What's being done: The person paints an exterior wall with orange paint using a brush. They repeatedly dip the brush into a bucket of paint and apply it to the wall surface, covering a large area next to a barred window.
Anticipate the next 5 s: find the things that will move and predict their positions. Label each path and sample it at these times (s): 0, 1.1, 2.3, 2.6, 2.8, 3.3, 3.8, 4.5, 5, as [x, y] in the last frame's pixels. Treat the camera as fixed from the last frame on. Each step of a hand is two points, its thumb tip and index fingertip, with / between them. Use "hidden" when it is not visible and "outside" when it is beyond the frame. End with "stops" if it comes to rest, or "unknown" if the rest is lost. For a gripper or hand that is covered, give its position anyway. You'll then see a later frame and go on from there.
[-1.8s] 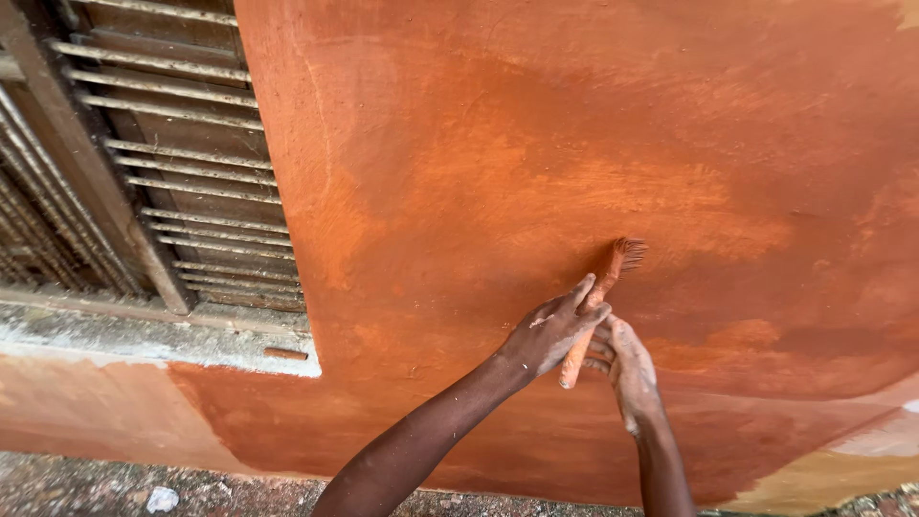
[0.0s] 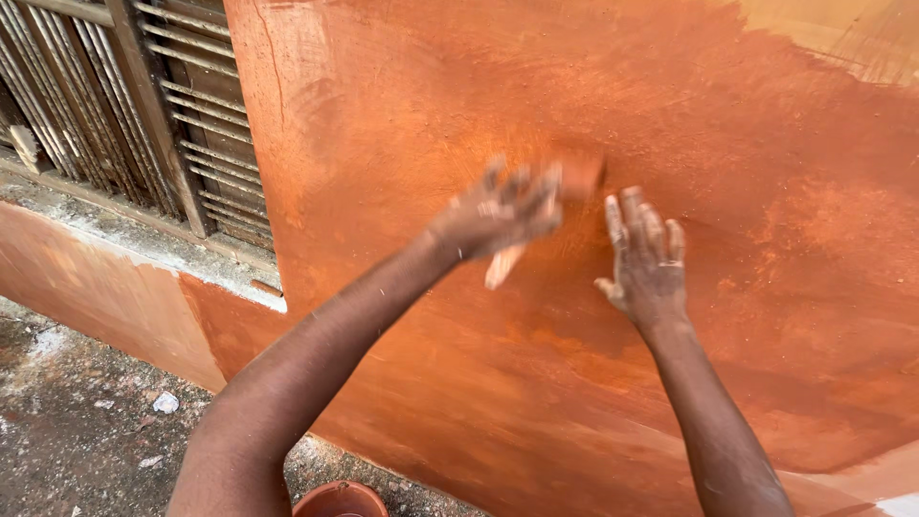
wide orange-stained paintbrush: [553, 194] [560, 270] [610, 136] [559, 302] [543, 298] [513, 278] [494, 117] [500, 342] [603, 178]
left hand: [518, 211]/[545, 208] [519, 282]/[567, 291] [551, 186]/[604, 171] [530, 317]/[560, 314] [511, 294]/[538, 301] [520, 305]/[523, 286] [466, 151]/[505, 133] [437, 211]/[457, 174] [459, 280]/[479, 248]
right hand: [597, 291]/[615, 203] [636, 279]/[659, 196] [638, 284]/[666, 203] [637, 279]/[666, 197] [637, 281]/[667, 199] [622, 274]/[674, 195] [502, 281]/[577, 211] [486, 366]/[503, 350] [606, 229]/[612, 216]

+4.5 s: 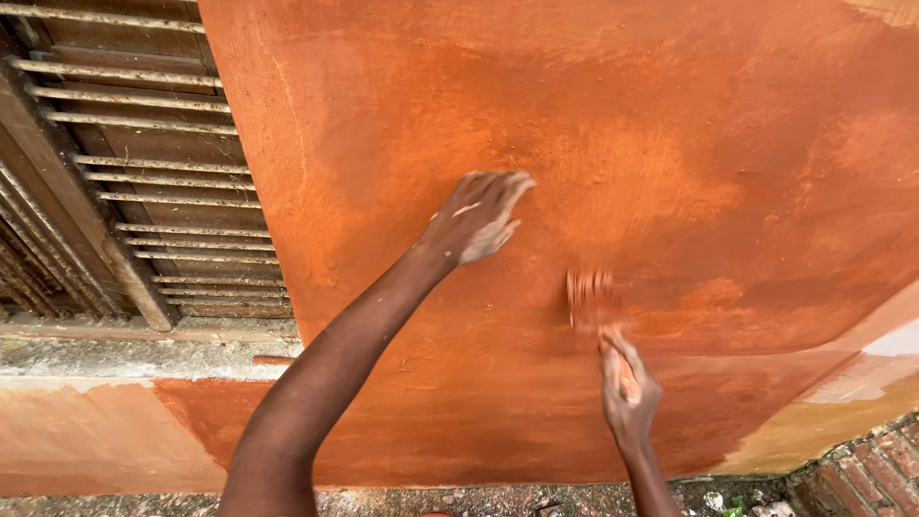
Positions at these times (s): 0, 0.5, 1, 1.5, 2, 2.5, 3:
wide orange-stained paintbrush: [605, 326] [718, 153] [659, 347] [712, 307] [715, 308] [672, 365] [625, 308]
left hand: [517, 225]/[526, 184] [545, 284]/[554, 247] [540, 318]/[544, 290] [651, 361]/[648, 335] [636, 385]/[622, 363] [614, 418]/[602, 401] [524, 434]/[535, 436]
right hand: [604, 352]/[609, 332] [745, 198]/[733, 184] [677, 363]/[676, 358] [728, 334]/[735, 324] [726, 334]/[724, 330] [670, 391]/[673, 382] [627, 357]/[631, 350]

